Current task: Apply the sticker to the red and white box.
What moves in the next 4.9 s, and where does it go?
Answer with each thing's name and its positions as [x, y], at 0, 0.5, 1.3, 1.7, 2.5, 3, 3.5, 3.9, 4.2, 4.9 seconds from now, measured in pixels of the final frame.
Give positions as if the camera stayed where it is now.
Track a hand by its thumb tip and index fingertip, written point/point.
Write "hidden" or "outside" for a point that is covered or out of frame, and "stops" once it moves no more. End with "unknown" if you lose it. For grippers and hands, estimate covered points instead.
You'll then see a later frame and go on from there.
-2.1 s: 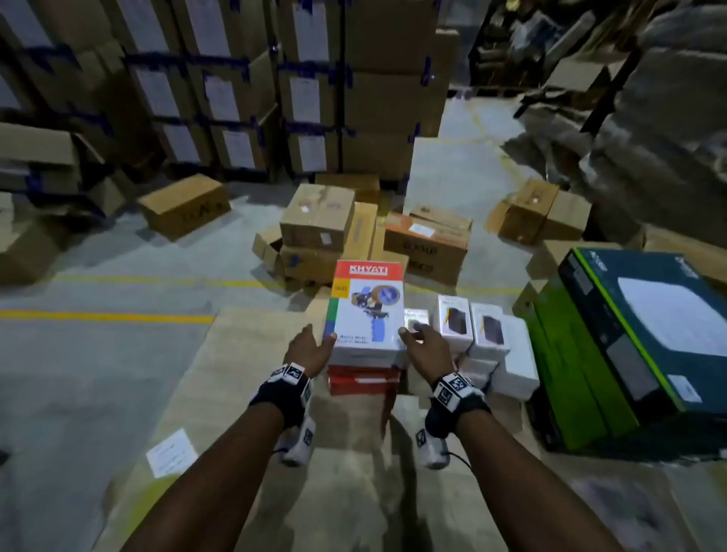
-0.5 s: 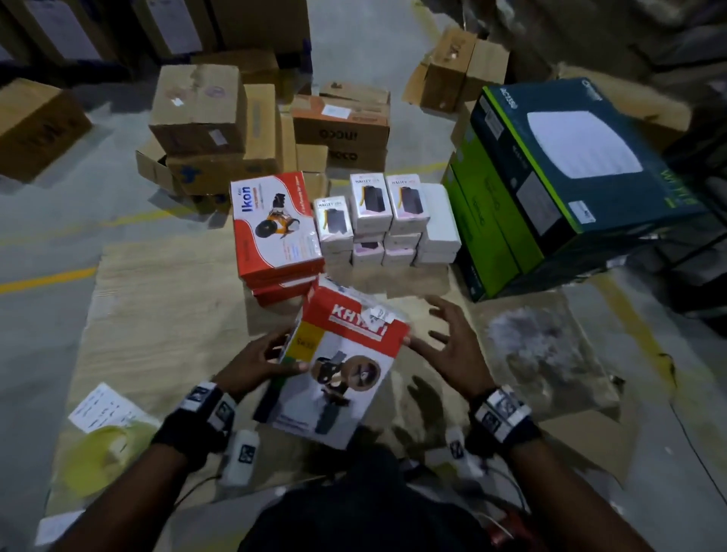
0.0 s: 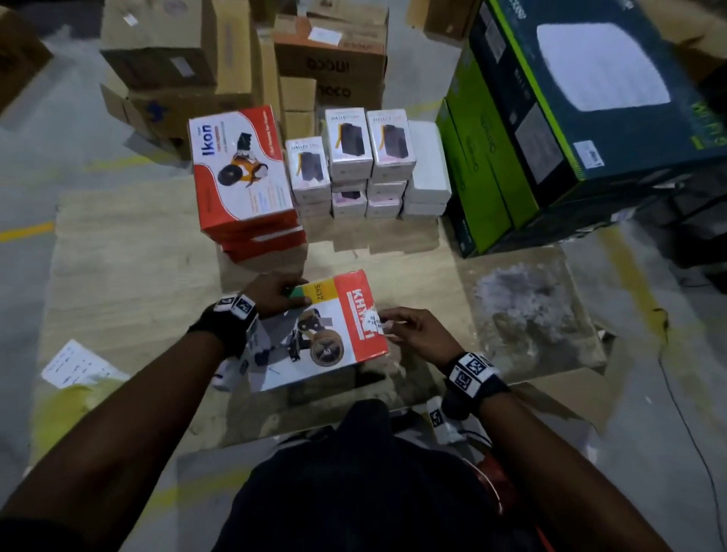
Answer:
left hand: [313, 303]/[305, 284] [342, 326]/[336, 298] stops
right hand: [385, 323]/[377, 318] [370, 314]/[370, 306] [378, 316]/[369, 312] [372, 311]/[365, 310] [373, 315]/[365, 310] [375, 315]/[368, 310] [371, 318]/[373, 309] [374, 312]/[369, 310] stops

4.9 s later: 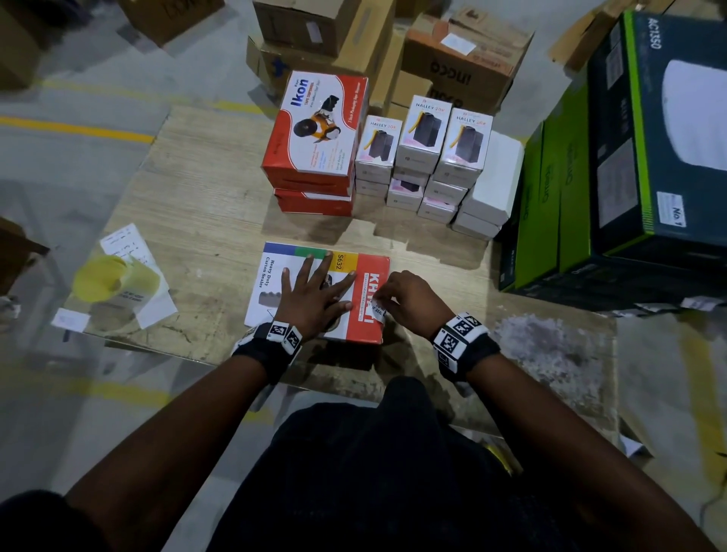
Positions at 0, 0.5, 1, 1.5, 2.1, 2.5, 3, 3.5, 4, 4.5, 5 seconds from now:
white seal sticker: [378, 310] [378, 307] [378, 309] [377, 310] [377, 310] [377, 312] [386, 312] [396, 319] [415, 313] [376, 275] [350, 229]
left hand: [351, 302]/[352, 270] [350, 301]/[351, 269] [350, 302]/[351, 270] [351, 301]/[351, 271] [350, 300]/[352, 269] [351, 301]/[352, 270] [352, 301]/[351, 270] [351, 300]/[351, 270] [359, 303]/[353, 275] [380, 269]/[379, 261] [331, 224]/[333, 227]
right hand: [382, 304]/[376, 300] [384, 303]/[380, 296] [383, 306]/[380, 305] [374, 319]/[373, 290] [384, 308]/[386, 302] [380, 302]/[375, 298] [393, 302]/[390, 299] [412, 309]/[410, 311] [423, 311]/[432, 309] [380, 285]/[387, 259] [363, 237]/[360, 247]

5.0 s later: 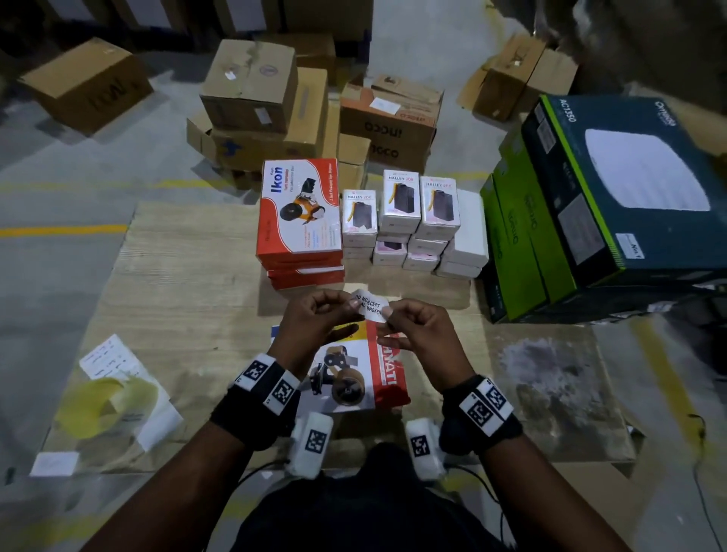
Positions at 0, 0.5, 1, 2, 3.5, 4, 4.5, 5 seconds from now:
red and white Khyati box: [341, 366] [341, 366] [341, 366] [341, 366] [339, 366] [333, 351] [335, 370] [227, 334]
white seal sticker: [370, 305] [375, 318] [395, 355] [397, 355] [391, 355] [387, 343] hidden hidden
left hand: [354, 305]/[354, 306] [356, 316]/[354, 322] [383, 353]/[379, 359] [384, 354]/[377, 368] [378, 402]/[375, 360] [345, 397]/[337, 359] [281, 329]/[294, 343] [182, 320]/[174, 320]
right hand: [386, 312]/[382, 319] [396, 313]/[395, 322] [410, 354]/[410, 362] [408, 354]/[407, 362] [401, 377]/[397, 369] [412, 348]/[392, 313] [359, 320]/[368, 307] [269, 375]/[278, 340]

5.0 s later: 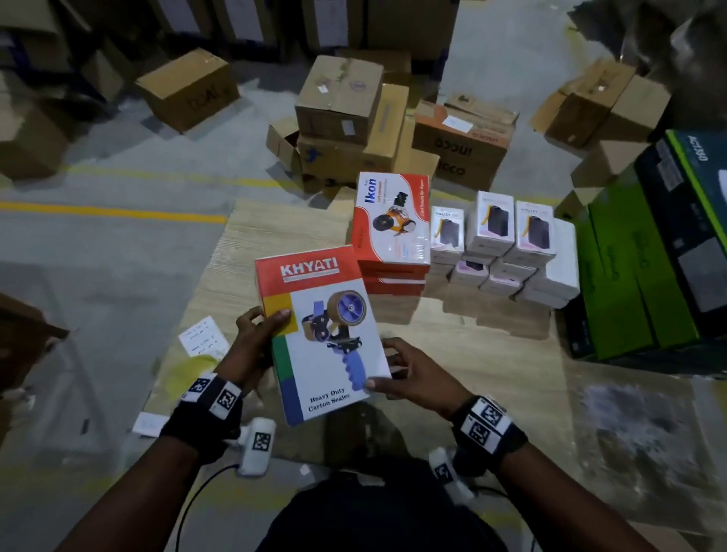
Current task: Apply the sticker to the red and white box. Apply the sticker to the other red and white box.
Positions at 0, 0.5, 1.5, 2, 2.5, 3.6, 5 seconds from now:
red and white Khyati box: [321, 332] [263, 267] [245, 231] stops
red and white Ikon box: [392, 222] [392, 222] [388, 219] [380, 239] [348, 327] [391, 368] [388, 369]
white seal sticker: hidden hidden hidden hidden [364, 269] [440, 368] [452, 389]
left hand: [288, 314]/[271, 311] [240, 296]/[239, 287] [223, 238]/[206, 233] [372, 243]/[373, 244] [326, 339]/[325, 308] [415, 370]/[423, 346] [419, 367]/[425, 342]
right hand: [366, 378]/[371, 345] [277, 297]/[302, 293] [399, 250]/[422, 261] [390, 291]/[420, 267] [402, 358]/[410, 331] [445, 376]/[441, 364] [458, 383]/[452, 377]

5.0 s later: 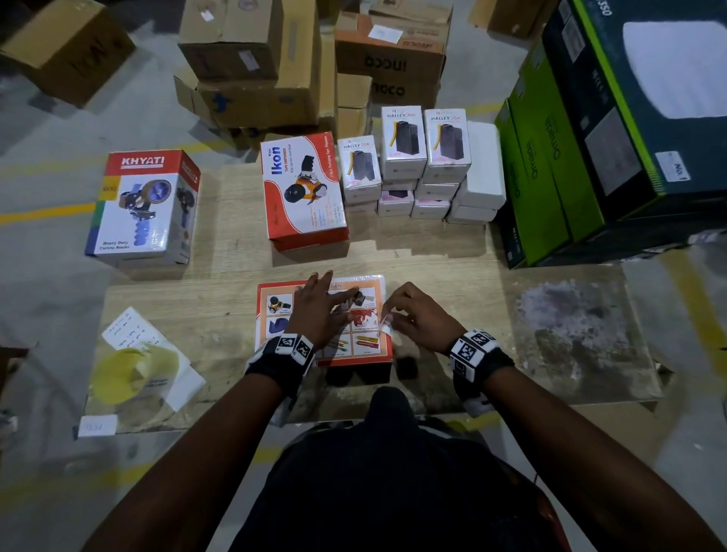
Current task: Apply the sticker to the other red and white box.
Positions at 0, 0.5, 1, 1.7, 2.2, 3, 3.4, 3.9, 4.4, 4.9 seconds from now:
white seal sticker: [386, 326] [412, 309] [396, 315] [382, 298] [384, 314] [385, 316] [386, 316] [380, 316] [373, 321] [374, 325]
left hand: [352, 312]/[355, 285] [356, 314]/[360, 294] [387, 308]/[386, 309] [364, 300]/[365, 302] [367, 311]/[367, 318] [362, 311]/[364, 323] [361, 312]/[360, 326] [370, 304]/[346, 315] [361, 328]/[347, 315] [361, 340]/[352, 318]
right hand: [392, 318]/[385, 314] [418, 309]/[417, 309] [398, 321]/[389, 280] [397, 298]/[398, 297] [399, 312]/[399, 313] [399, 315]/[401, 311] [396, 317]/[399, 309] [396, 309]/[393, 313] [378, 321]/[383, 342] [392, 344]/[388, 332]

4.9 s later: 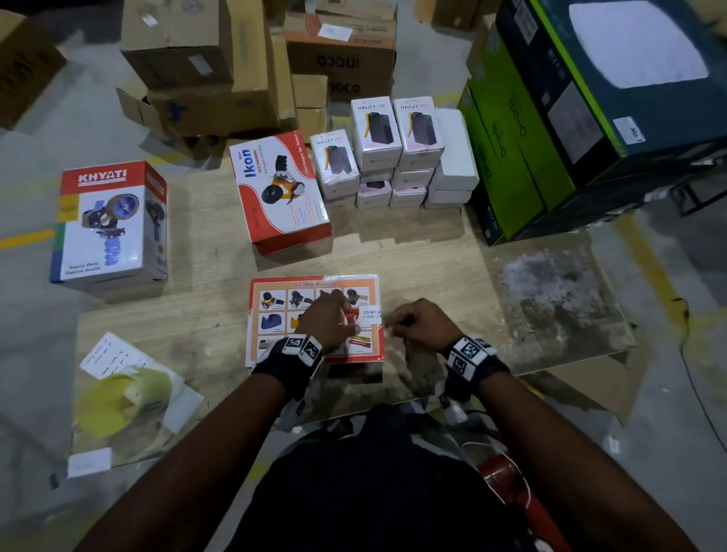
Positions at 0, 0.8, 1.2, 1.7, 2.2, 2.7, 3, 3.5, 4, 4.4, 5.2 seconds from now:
red and white Ikon box: [315, 320] [312, 282] [251, 290] [129, 251] [79, 211] stops
red and white Ikon box: [279, 189] [279, 189] [279, 189] [279, 189] [274, 186] [291, 191] [288, 205] [290, 237] [273, 274] [299, 292] [301, 308]
white seal sticker: [370, 315] [344, 253] hidden hidden hidden hidden hidden hidden hidden hidden hidden
left hand: [359, 331]/[348, 311] [289, 308]/[270, 271] [217, 307]/[175, 289] [99, 307]/[80, 277] [18, 238]/[24, 232] outside [216, 254]/[209, 245] [270, 275]/[260, 261] [269, 267]/[226, 266] [281, 268]/[271, 228] [329, 287]/[334, 268]
right hand: [389, 332]/[384, 321] [354, 291]/[362, 259] [302, 320]/[307, 273] [189, 303]/[193, 272] [256, 238]/[257, 225] [279, 219]/[316, 223] [286, 248]/[320, 234] [307, 292]/[333, 253] [295, 341]/[286, 304] [348, 271]/[358, 230] [363, 312]/[363, 299]

